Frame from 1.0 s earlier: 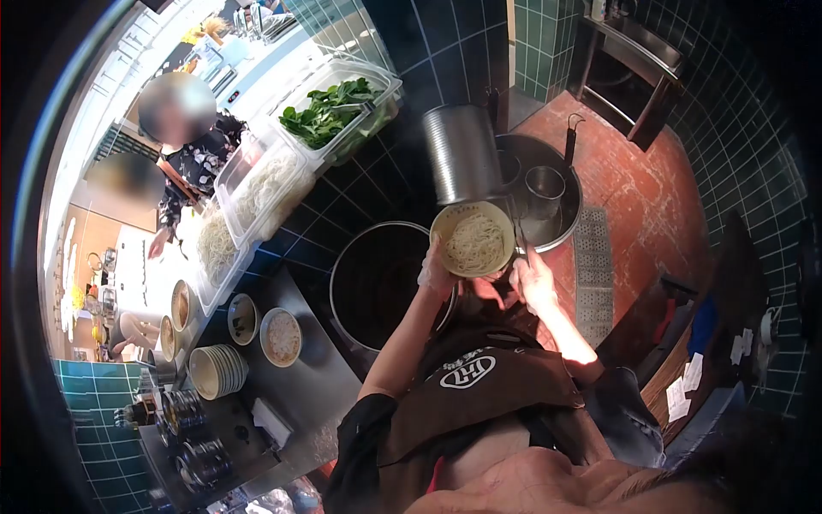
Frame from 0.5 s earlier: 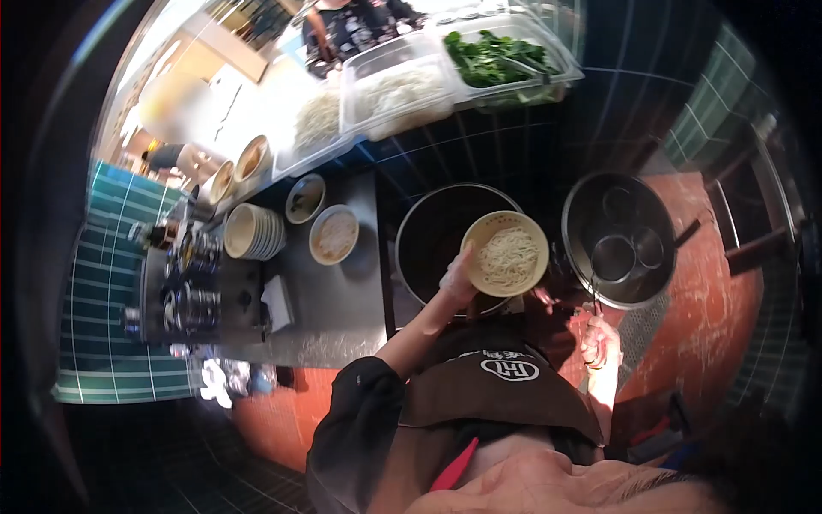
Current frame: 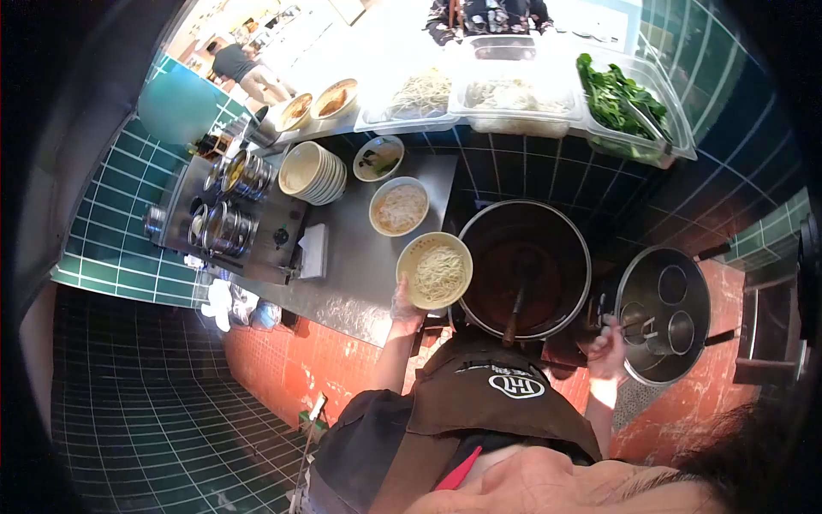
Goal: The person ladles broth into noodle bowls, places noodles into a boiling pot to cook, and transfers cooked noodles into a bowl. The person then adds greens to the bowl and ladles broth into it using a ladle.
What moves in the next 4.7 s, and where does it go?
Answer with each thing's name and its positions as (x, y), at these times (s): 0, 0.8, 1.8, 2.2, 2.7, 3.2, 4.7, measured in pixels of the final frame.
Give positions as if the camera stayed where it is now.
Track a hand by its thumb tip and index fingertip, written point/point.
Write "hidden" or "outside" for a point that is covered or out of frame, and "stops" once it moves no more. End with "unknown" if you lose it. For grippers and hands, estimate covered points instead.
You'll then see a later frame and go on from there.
yellow bowl of wheat noodles: (434, 270) (369, 272) (341, 257) (347, 258) (342, 241) (348, 229) (343, 219)
bunch of cooked greens: (376, 159) (376, 159) (376, 159) (376, 159) (376, 159) (376, 159) (341, 214)
left hand: (404, 273)/(423, 265) (341, 278)/(356, 273) (316, 267)/(333, 254) (322, 273)/(339, 253) (322, 257)/(333, 245) (327, 241)/(342, 237) (320, 229)/(336, 225)
right hand: (616, 328)/(608, 318) (423, 188)/(424, 183) (497, 309)/(508, 299) (500, 310)/(511, 292) (463, 209)/(464, 202) (387, 156)/(389, 147) (346, 201)/(345, 195)

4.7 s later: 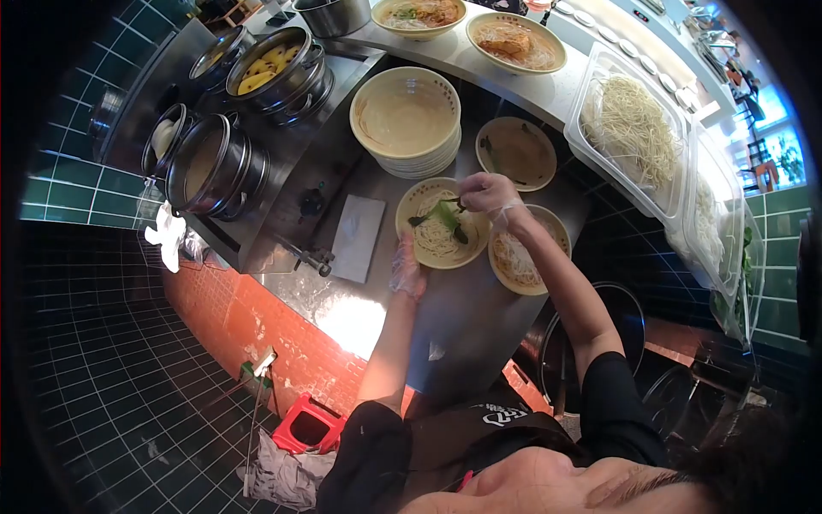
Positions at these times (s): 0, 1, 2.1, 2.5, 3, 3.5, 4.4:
yellow bowl of wheat noodles: (442, 224) (442, 224) (438, 241) (440, 318) (537, 362) (570, 370) (587, 360)
metal ladle with wooden handle: (564, 370) (564, 370) (564, 370) (563, 351) (584, 379) (635, 425) (637, 405)
bunch of cooked greens: (443, 216) (443, 222) (439, 236) (441, 315) (536, 357) (568, 365) (589, 356)
left hand: (404, 229)/(417, 221) (402, 232)/(415, 223) (396, 250)/(414, 234) (403, 334)/(412, 309) (511, 367)/(516, 346) (552, 365)/(558, 355) (571, 354)/(574, 346)
right hand: (462, 203)/(457, 189) (496, 180)/(491, 166) (536, 258)/(533, 243) (559, 349)/(560, 351) (577, 394)/(575, 399) (628, 471)/(630, 445) (617, 474)/(636, 446)

